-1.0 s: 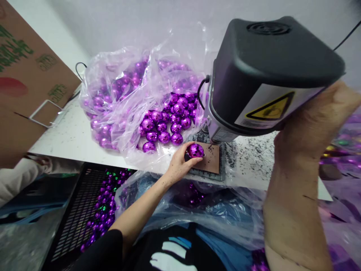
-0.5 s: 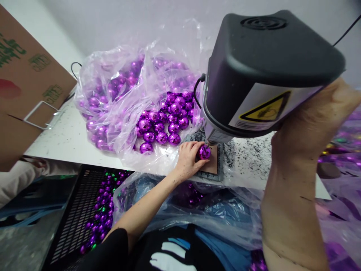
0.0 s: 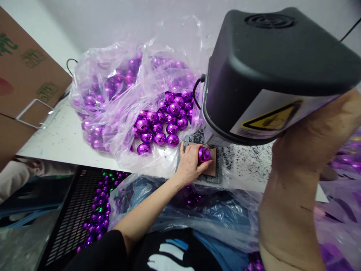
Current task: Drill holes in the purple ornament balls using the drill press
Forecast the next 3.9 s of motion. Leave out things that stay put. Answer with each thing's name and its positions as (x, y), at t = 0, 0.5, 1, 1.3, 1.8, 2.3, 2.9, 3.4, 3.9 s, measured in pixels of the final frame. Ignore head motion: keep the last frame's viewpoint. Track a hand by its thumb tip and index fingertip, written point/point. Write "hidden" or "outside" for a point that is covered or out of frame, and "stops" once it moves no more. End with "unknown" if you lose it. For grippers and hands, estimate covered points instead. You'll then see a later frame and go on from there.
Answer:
shiny purple ornament ball: (204, 154) (204, 155) (204, 155) (204, 154) (201, 166) hidden hidden hidden hidden
shiny purple ornament ball: (173, 140) (173, 140) (173, 140) (173, 140) (173, 140) (174, 141) (186, 156) (194, 154) (203, 155)
drill press lever with red grip: hidden (267, 164) (262, 167) (251, 166) (342, 105) (339, 106) (336, 107) (338, 108) (340, 107)
left hand: (210, 160)/(204, 148) (209, 160)/(204, 148) (209, 160)/(204, 149) (209, 160)/(205, 148) (208, 175)/(203, 158) (173, 144)/(178, 134) (188, 157)/(190, 148) (201, 158)/(196, 146) (209, 160)/(204, 149)
right hand: outside/(293, 108) (268, 163)/(256, 149) (265, 167)/(254, 155) (254, 167)/(245, 157) (342, 68)/(307, 119) unknown

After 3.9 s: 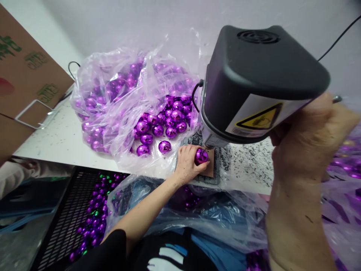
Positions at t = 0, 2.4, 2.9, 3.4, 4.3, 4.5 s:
shiny purple ornament ball: (165, 147) (165, 147) (185, 151) (200, 154) (189, 147) (189, 147)
left hand: (207, 162)/(202, 151) (169, 142)/(164, 143) (189, 154)/(188, 143) (203, 161)/(201, 146) (189, 146)/(189, 139) (187, 142)/(191, 143)

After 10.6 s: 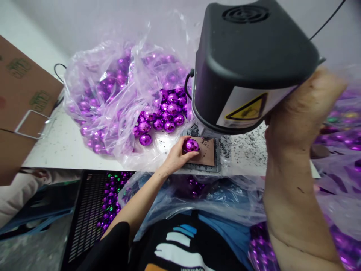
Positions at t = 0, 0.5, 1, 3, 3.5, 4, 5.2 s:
shiny purple ornament ball: (191, 147) (201, 147) (200, 146) (197, 165) hidden hidden hidden
shiny purple ornament ball: (145, 140) (145, 140) (145, 140) (145, 140) (146, 140) (155, 144) (201, 146)
drill press lever with red grip: hidden (306, 81) (278, 141) hidden hidden hidden hidden
left hand: (198, 152)/(192, 138) (206, 153)/(201, 140) (204, 153)/(203, 141) (207, 172)/(200, 155) (147, 136)/(144, 139) (151, 142)/(159, 134) (205, 152)/(201, 139)

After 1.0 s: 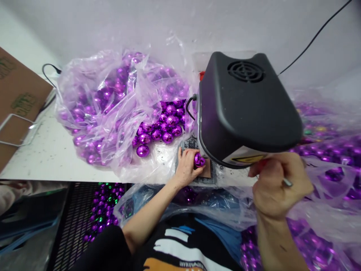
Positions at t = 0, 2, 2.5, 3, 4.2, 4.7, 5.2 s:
shiny purple ornament ball: (199, 160) (197, 178) hidden hidden hidden hidden hidden
shiny purple ornament ball: (143, 151) (143, 151) (145, 150) (157, 158) (199, 158) stops
drill press lever with red grip: (272, 170) hidden hidden hidden hidden (295, 138) (254, 173)
left hand: (201, 164)/(201, 153) (205, 185)/(198, 168) (146, 147)/(142, 149) (153, 158)/(159, 148) (202, 164)/(199, 151) (203, 165)/(199, 153) (203, 165)/(201, 154)

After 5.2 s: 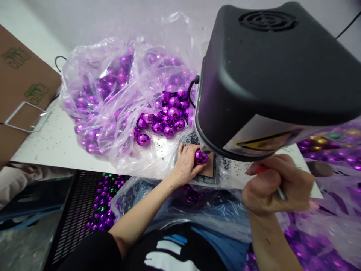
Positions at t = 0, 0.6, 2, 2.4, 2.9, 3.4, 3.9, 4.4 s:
shiny purple ornament ball: (143, 139) (143, 139) (143, 140) (161, 156) (191, 155) (200, 157) stops
drill press lever with red grip: (265, 173) (254, 173) hidden (335, 119) (337, 114) (338, 109) (328, 149) (262, 174)
left hand: (204, 163)/(203, 150) (205, 163)/(202, 150) (145, 137)/(141, 139) (155, 151)/(162, 143) (198, 161)/(192, 144) (203, 163)/(203, 148) stops
right hand: (261, 167)/(248, 165) (266, 174)/(250, 162) unknown

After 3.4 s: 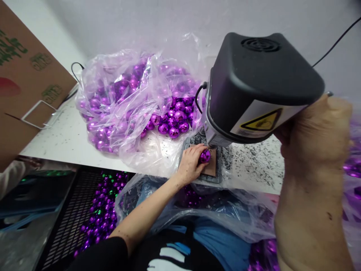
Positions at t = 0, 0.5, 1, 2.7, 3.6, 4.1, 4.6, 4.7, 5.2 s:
shiny purple ornament ball: (174, 132) (174, 132) (174, 132) (174, 134) (195, 154) (188, 153) (186, 155) (189, 153) (202, 156)
drill press lever with red grip: (316, 106) (311, 135) (262, 164) hidden (314, 101) stops
left hand: (207, 162)/(207, 148) (210, 161)/(205, 149) (209, 160)/(206, 150) (175, 140)/(174, 131) (201, 160)/(197, 148) (192, 158)/(191, 145) (187, 158)/(188, 149) (194, 158)/(191, 147) (207, 160)/(203, 149)
right hand: (289, 82)/(277, 112) (294, 111)/(275, 138) (261, 156)/(248, 152) (290, 79)/(291, 111) (302, 76)/(273, 104) (299, 78)/(273, 106) unknown

